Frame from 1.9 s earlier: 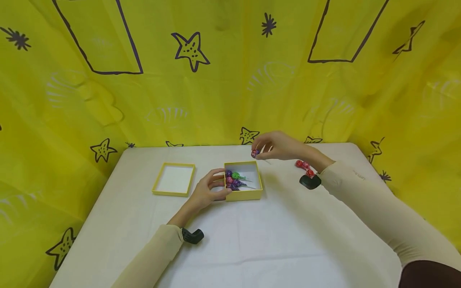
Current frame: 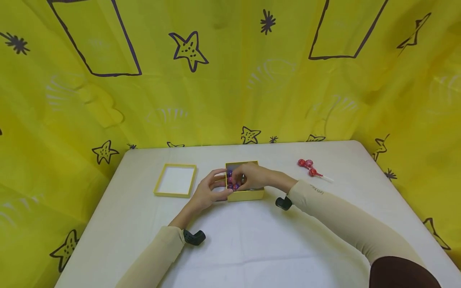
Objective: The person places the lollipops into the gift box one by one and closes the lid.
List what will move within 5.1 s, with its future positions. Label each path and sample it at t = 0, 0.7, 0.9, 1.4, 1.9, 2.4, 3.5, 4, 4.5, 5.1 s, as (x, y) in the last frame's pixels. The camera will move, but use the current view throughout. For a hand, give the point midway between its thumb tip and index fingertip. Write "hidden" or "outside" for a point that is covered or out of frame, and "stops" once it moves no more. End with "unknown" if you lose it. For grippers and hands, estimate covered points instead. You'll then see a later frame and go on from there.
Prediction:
right hand: (239, 189) (240, 190) (241, 190) (241, 189) (241, 190) (243, 178) (284, 157) (304, 162) (312, 171) (314, 175)

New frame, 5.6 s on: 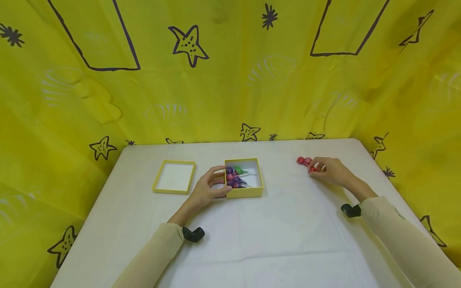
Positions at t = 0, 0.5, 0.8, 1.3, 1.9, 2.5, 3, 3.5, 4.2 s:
red lollipop: (312, 169) (313, 169) (312, 169) (309, 163) (293, 146) (265, 144) (246, 151) (238, 162) (235, 171)
right hand: (314, 172) (314, 173) (314, 174) (309, 163) (297, 148) (269, 146) (250, 153) (242, 163) (238, 173)

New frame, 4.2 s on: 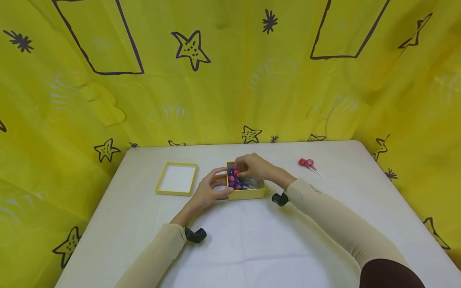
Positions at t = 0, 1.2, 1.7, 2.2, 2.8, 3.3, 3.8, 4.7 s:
right hand: (239, 174) (239, 176) (240, 174) (244, 167) (269, 157) (292, 155) (305, 157) (311, 163)

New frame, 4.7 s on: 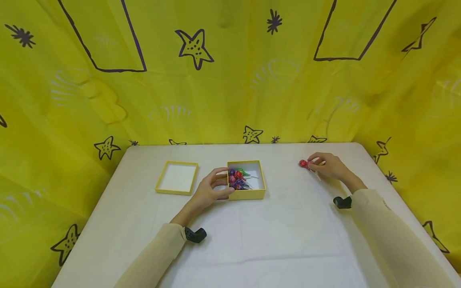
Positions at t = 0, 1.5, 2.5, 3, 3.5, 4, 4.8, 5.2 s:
pink lollipop: (310, 165) (312, 162) (292, 141) (267, 142) (249, 154) (243, 165) (238, 175) (237, 177)
right hand: (312, 164) (314, 164) (293, 143) (269, 143) (251, 157) (246, 167) (240, 178) (239, 180)

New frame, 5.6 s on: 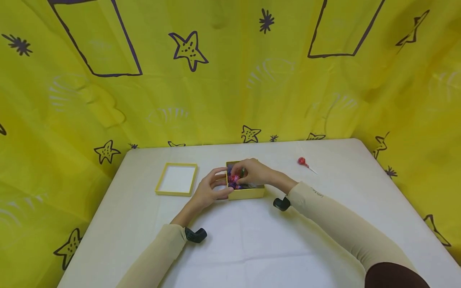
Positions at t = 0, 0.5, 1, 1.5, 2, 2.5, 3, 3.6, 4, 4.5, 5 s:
right hand: (238, 182) (237, 183) (237, 183) (240, 176) (253, 164) (266, 159) (287, 155) (299, 158) (301, 161) stops

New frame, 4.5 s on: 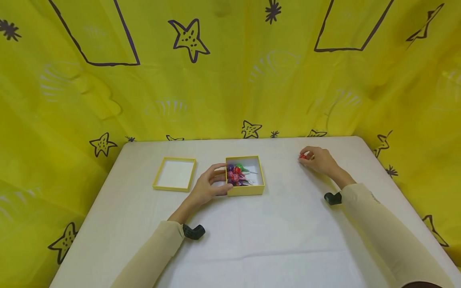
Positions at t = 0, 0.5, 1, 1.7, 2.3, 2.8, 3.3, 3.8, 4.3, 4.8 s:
red lollipop: (303, 157) (302, 157) (303, 157) (294, 147) (272, 143) (254, 148) (243, 157) (237, 169) stops
right hand: (303, 158) (303, 159) (304, 159) (296, 150) (274, 146) (257, 150) (246, 159) (242, 171) (240, 172) (239, 174)

